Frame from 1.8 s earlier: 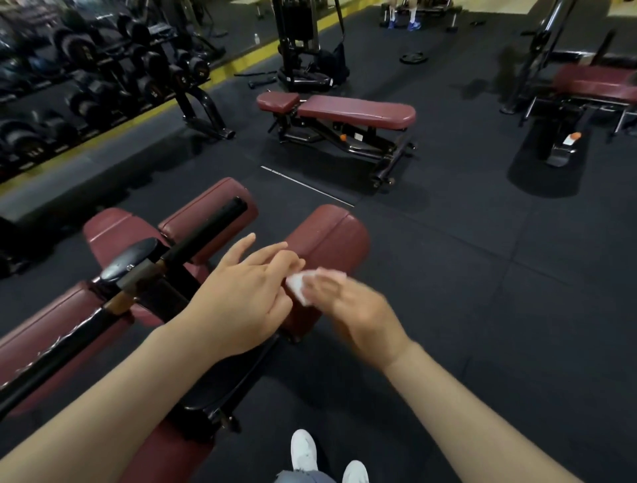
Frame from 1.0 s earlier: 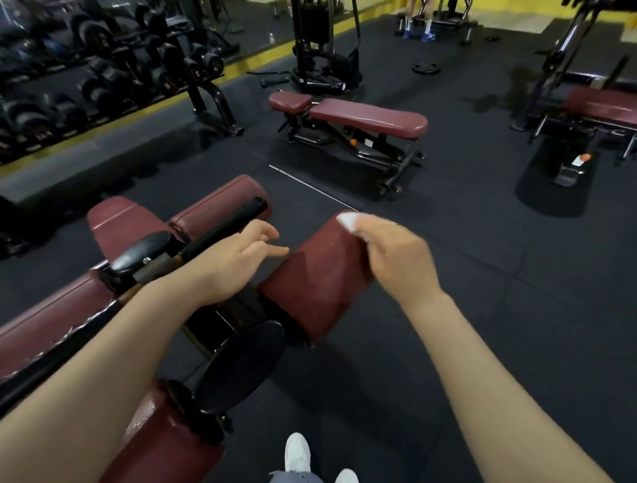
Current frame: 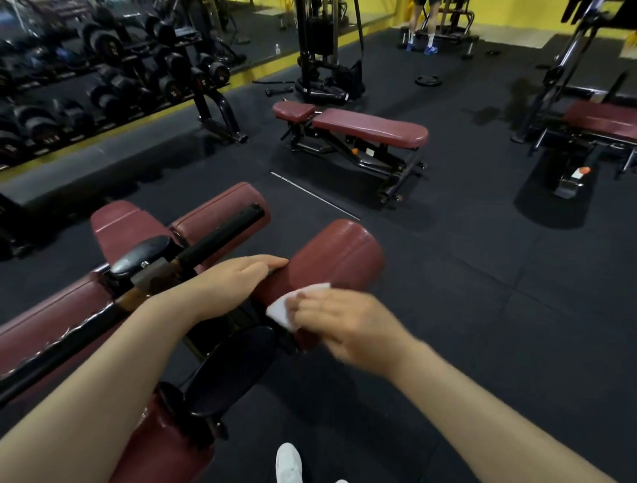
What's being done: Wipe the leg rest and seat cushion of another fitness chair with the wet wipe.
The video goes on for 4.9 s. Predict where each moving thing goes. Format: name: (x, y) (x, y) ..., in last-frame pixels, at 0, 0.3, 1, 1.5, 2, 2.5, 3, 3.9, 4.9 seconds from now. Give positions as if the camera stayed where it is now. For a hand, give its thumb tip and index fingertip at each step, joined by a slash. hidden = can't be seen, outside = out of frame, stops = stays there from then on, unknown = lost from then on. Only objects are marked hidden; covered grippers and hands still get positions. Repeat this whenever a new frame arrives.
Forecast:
white wet wipe: (290, 305) (277, 307) (320, 263) (291, 301) (331, 257) (346, 238) (332, 246) (87, 415) outside
left hand: (266, 266)/(289, 264) (273, 258)/(290, 262) (268, 281)/(285, 261) (262, 284)/(279, 264) (258, 275)/(284, 263) (262, 280)/(283, 265) (260, 279)/(283, 263) outside outside
right hand: (320, 311)/(292, 309) (302, 314)/(277, 309) (338, 280)/(314, 266) (316, 310)/(291, 304) (346, 273)/(323, 260) (367, 251)/(347, 237) (348, 263)/(325, 247) (127, 416)/(85, 408) outside

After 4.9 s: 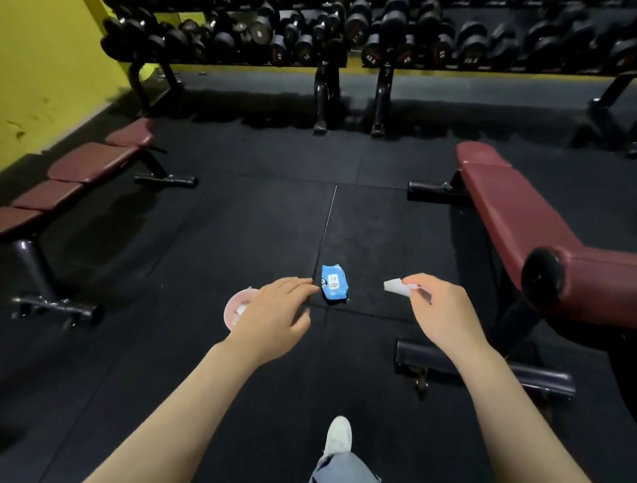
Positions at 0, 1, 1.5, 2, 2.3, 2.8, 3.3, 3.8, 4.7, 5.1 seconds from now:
white wet wipe: (400, 288) (485, 204) (577, 243) outside (614, 262) (628, 266) (618, 241) (594, 235) outside outside
left hand: (306, 307)/(318, 285) (467, 190)/(486, 191) (581, 219)/(612, 231) (612, 228)/outside (620, 225)/outside (612, 231)/outside (587, 219)/(629, 240) (581, 228)/(629, 237) (598, 218)/(622, 235) (585, 226)/(614, 240)
right hand: (418, 287)/(404, 281) (494, 216)/(489, 201) (576, 270)/(587, 247) outside (604, 282)/(614, 260) (616, 288)/(630, 263) (623, 261)/(613, 241) (597, 257)/(583, 236) outside outside

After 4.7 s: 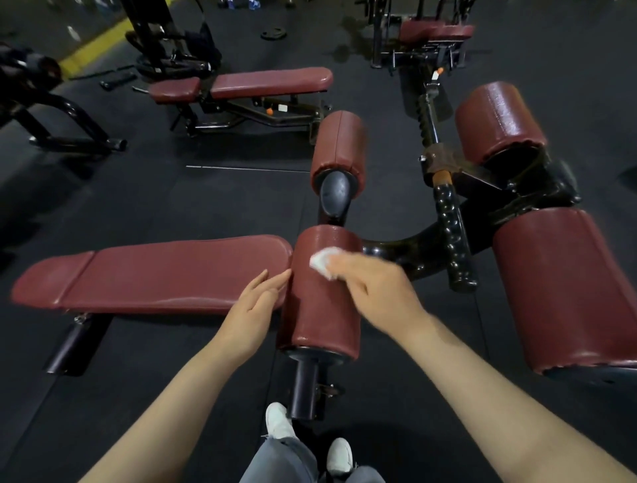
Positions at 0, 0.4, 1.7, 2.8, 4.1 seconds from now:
white wet wipe: (324, 261) (330, 234) (297, 341) (309, 283) (324, 228)
left hand: (270, 285)/(290, 268) (274, 295)/(292, 274) (276, 297)/(296, 286) (271, 292)/(289, 275) (274, 300)/(280, 276)
right hand: (352, 273)/(325, 265) (352, 244)/(331, 232) (321, 344)/(293, 350) (334, 278)/(314, 278) (349, 230)/(326, 217)

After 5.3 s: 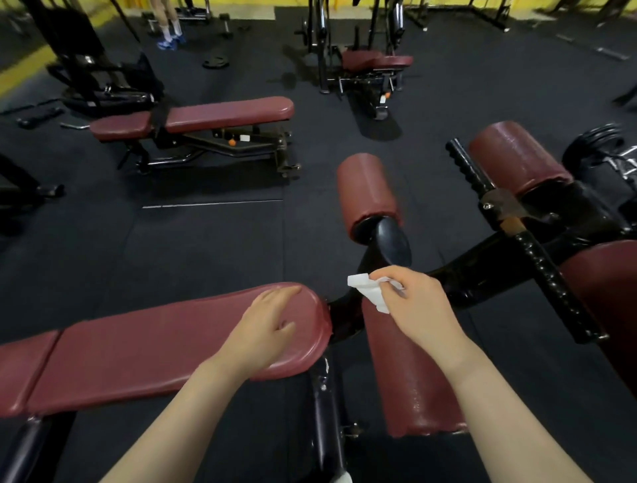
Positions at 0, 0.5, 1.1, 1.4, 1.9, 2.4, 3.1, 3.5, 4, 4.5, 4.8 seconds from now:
white wet wipe: (370, 289) (384, 207) (385, 194) (372, 149) (389, 189) (367, 200) (354, 151) (356, 186) (366, 195) (370, 193) (363, 162)
left hand: (285, 321)/(298, 282) (322, 249)/(340, 219) (338, 213)/(363, 194) (345, 200)/(371, 179) (365, 187)/(381, 173) (341, 192)/(354, 180) (333, 206)/(349, 174) (324, 221)/(344, 194) (331, 215)/(349, 178) (330, 228)/(344, 192) (323, 214)/(337, 185)
right hand: (387, 282)/(371, 279) (399, 207)/(389, 201) (392, 198)/(387, 203) (375, 150)/(376, 159) (395, 190)/(390, 192) (375, 200)/(376, 200) (364, 158)/(365, 154) (371, 189)/(367, 184) (378, 195)/(374, 189) (380, 189)/(380, 191) (371, 162)/(373, 163)

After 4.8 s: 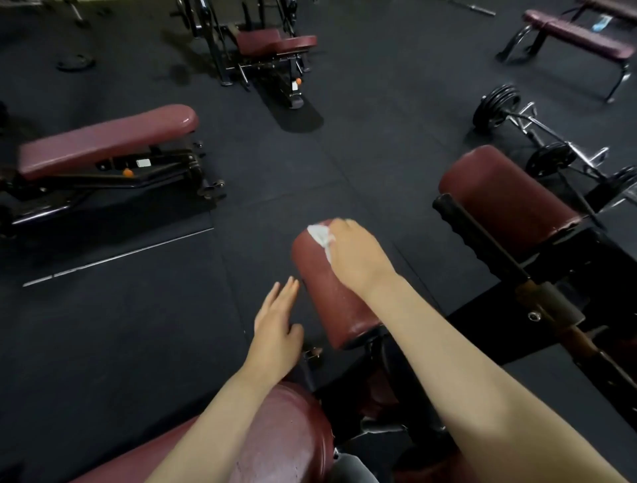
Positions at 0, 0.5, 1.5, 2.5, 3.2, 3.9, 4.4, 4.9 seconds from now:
white wet wipe: (321, 237) (314, 216) (342, 249) (347, 254) (305, 218) (375, 362) outside outside
left hand: (287, 326)/(294, 276) (297, 328)/(307, 270) (293, 329)/(303, 271) (296, 333)/(308, 272) (298, 342)/(305, 289) (304, 386)/(309, 330) outside/(277, 460) outside
right hand: (334, 237)/(334, 233) (325, 215)/(328, 217) (351, 242)/(356, 248) (357, 253)/(358, 257) (318, 220)/(322, 216) (382, 357)/(378, 356) outside outside

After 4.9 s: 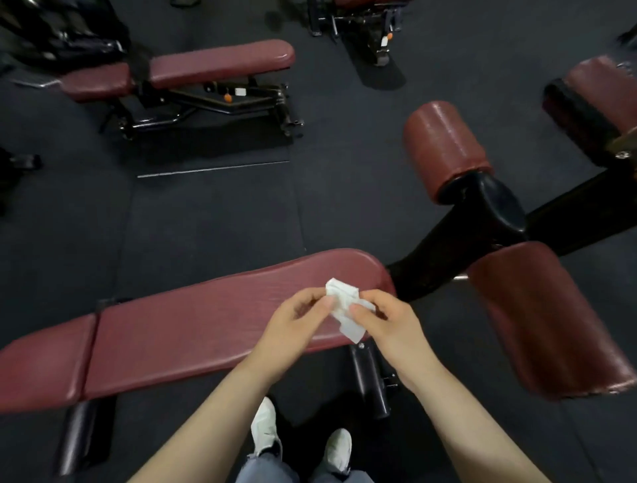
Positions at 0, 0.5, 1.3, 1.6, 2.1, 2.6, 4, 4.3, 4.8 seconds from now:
white wet wipe: (346, 308) (273, 296) (355, 251) (258, 268) (310, 270) (249, 282) (314, 287) (237, 326) (253, 320)
left hand: (331, 297)/(342, 295) (256, 302)/(255, 293) (264, 322)/(264, 306) (233, 328)/(227, 306) (235, 333)/(227, 311) (226, 347)/(217, 324) (214, 358)/(209, 331) (198, 368)/(191, 342) (209, 374)/(207, 346)
right hand: (352, 306)/(348, 306) (284, 295)/(279, 295) (360, 260)/(360, 255) (261, 276)/(248, 268) (317, 278)/(304, 276) (256, 294)/(249, 286) (319, 300)/(318, 292) (249, 331)/(240, 330) (256, 340)/(250, 327)

